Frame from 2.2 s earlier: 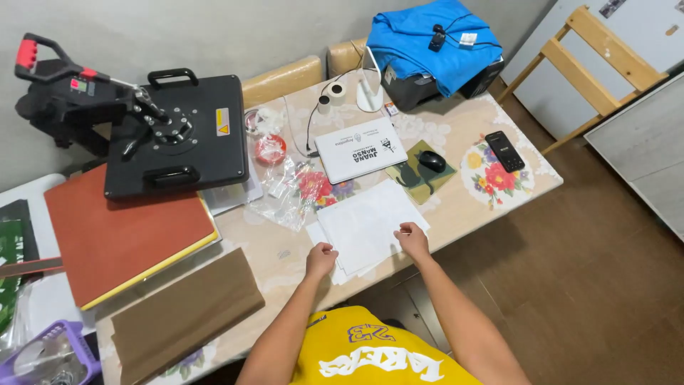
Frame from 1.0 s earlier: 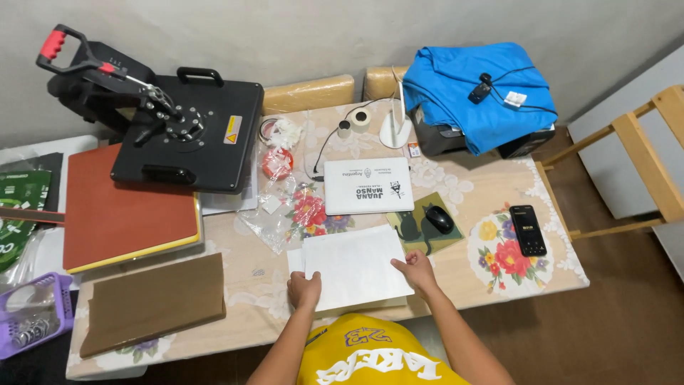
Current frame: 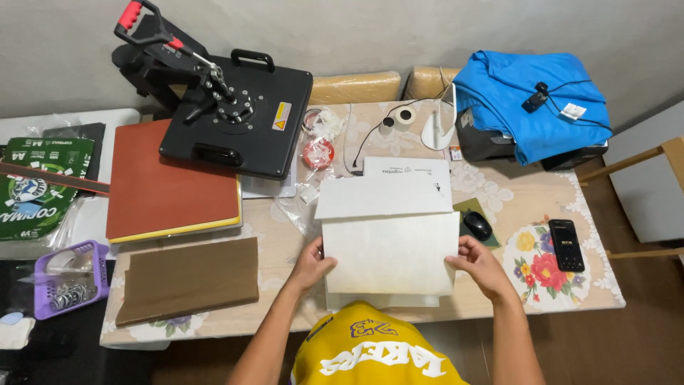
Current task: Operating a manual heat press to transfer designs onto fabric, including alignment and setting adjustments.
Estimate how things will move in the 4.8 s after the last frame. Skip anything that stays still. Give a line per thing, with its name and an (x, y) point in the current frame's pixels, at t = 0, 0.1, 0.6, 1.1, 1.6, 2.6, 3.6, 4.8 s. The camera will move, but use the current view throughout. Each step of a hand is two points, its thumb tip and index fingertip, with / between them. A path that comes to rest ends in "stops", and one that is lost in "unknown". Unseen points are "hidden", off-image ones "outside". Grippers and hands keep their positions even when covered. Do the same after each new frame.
white paper sheet: (383, 198) (367, 213) (367, 213) (365, 211) (369, 211) (375, 213) (386, 232) (302, 261)
white paper sheet: (390, 255) (385, 273) (378, 276) stops
left hand: (338, 262)/(336, 243) (340, 277)/(341, 258) (330, 264)/(318, 255) (331, 240)/(314, 234) (330, 239)/(328, 229) (348, 249)/(335, 235) (365, 234)/(365, 234) (263, 264)/(264, 265)
right hand: (446, 260)/(450, 245) (436, 268)/(438, 259) (416, 262)/(425, 259) (401, 226)/(411, 217) (403, 226)/(404, 230) (378, 239)/(384, 237) (377, 251)/(380, 245) (376, 228)/(377, 219)

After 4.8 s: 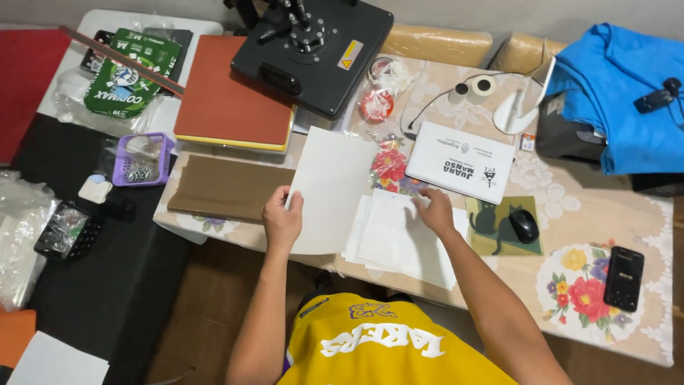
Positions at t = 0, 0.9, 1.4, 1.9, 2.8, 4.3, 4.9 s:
white paper sheet: (327, 192) (73, 229) (131, 136) (139, 88) (120, 39) outside outside
brown Teflon sheet: (232, 189) (232, 189) (232, 189) (232, 189) (232, 189) (255, 193) (269, 200)
left hand: (295, 194)/(296, 195) (177, 209)/(183, 214) (207, 169)/(206, 159) (221, 151)/(222, 148) (232, 139)/(225, 111) (170, 196)/(172, 182) (205, 180)/(204, 175)
right hand: (415, 198)/(419, 190) (271, 215)/(275, 193) (266, 158)/(274, 146) (254, 172)/(277, 147) (277, 147)/(285, 131) (292, 205)/(291, 206) (308, 190)/(311, 192)

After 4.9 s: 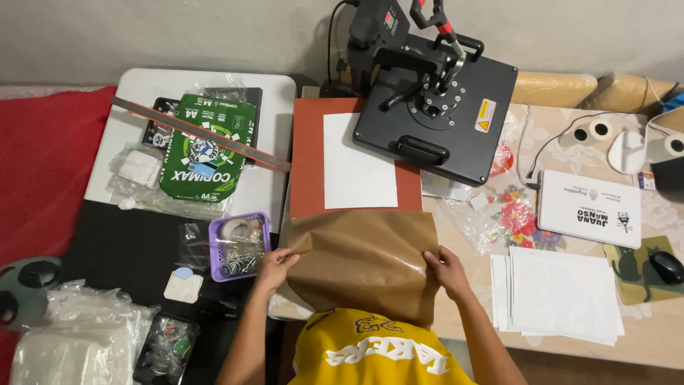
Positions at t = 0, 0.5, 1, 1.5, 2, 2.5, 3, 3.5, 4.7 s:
brown Teflon sheet: (363, 262) (363, 242) (361, 232) (360, 207) (360, 213) (354, 200) (361, 189) (357, 173) (358, 165)
left hand: (304, 255)/(299, 249) (291, 253)/(289, 256) (299, 224)/(289, 214) (297, 233)/(288, 223) (289, 221)/(289, 213) (288, 206)/(285, 200) (301, 199)/(284, 186) (291, 198)/(284, 189) (293, 190)/(286, 185)
right hand: (426, 253)/(426, 253) (434, 244)/(432, 244) (425, 222)/(427, 224) (420, 219)/(437, 215) (431, 217)/(430, 218) (426, 204)/(427, 207) (422, 213)/(430, 206) (423, 212)/(429, 203) (426, 197)/(433, 192)

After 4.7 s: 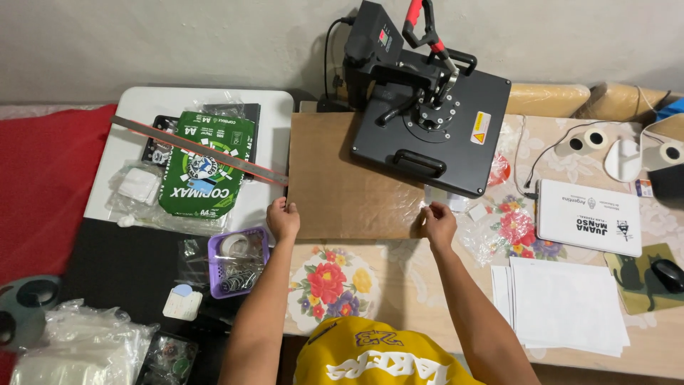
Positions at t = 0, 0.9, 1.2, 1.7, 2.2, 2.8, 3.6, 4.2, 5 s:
brown Teflon sheet: (356, 179) (342, 186) (342, 186) (342, 186) hidden hidden hidden hidden hidden
black heat press swing head with red handle: (432, 122) (427, 129) (419, 153) (371, 176) (363, 172) stops
left hand: (292, 203)/(285, 199) (448, 180)/(434, 165) (404, 186)/(399, 184) (317, 186)/(304, 167) (306, 179)/(291, 162) (364, 82)/(362, 58) (393, 45)/(378, 51) (395, 42)/(377, 49) (395, 39)/(377, 50)
right hand: (425, 208)/(432, 203) (415, 306)/(414, 306) (421, 300)/(416, 300) (444, 201)/(454, 194) (420, 173)/(436, 150) (413, 147)/(427, 137) (410, 131)/(421, 109) (415, 123)/(410, 94) (418, 153)/(432, 134)

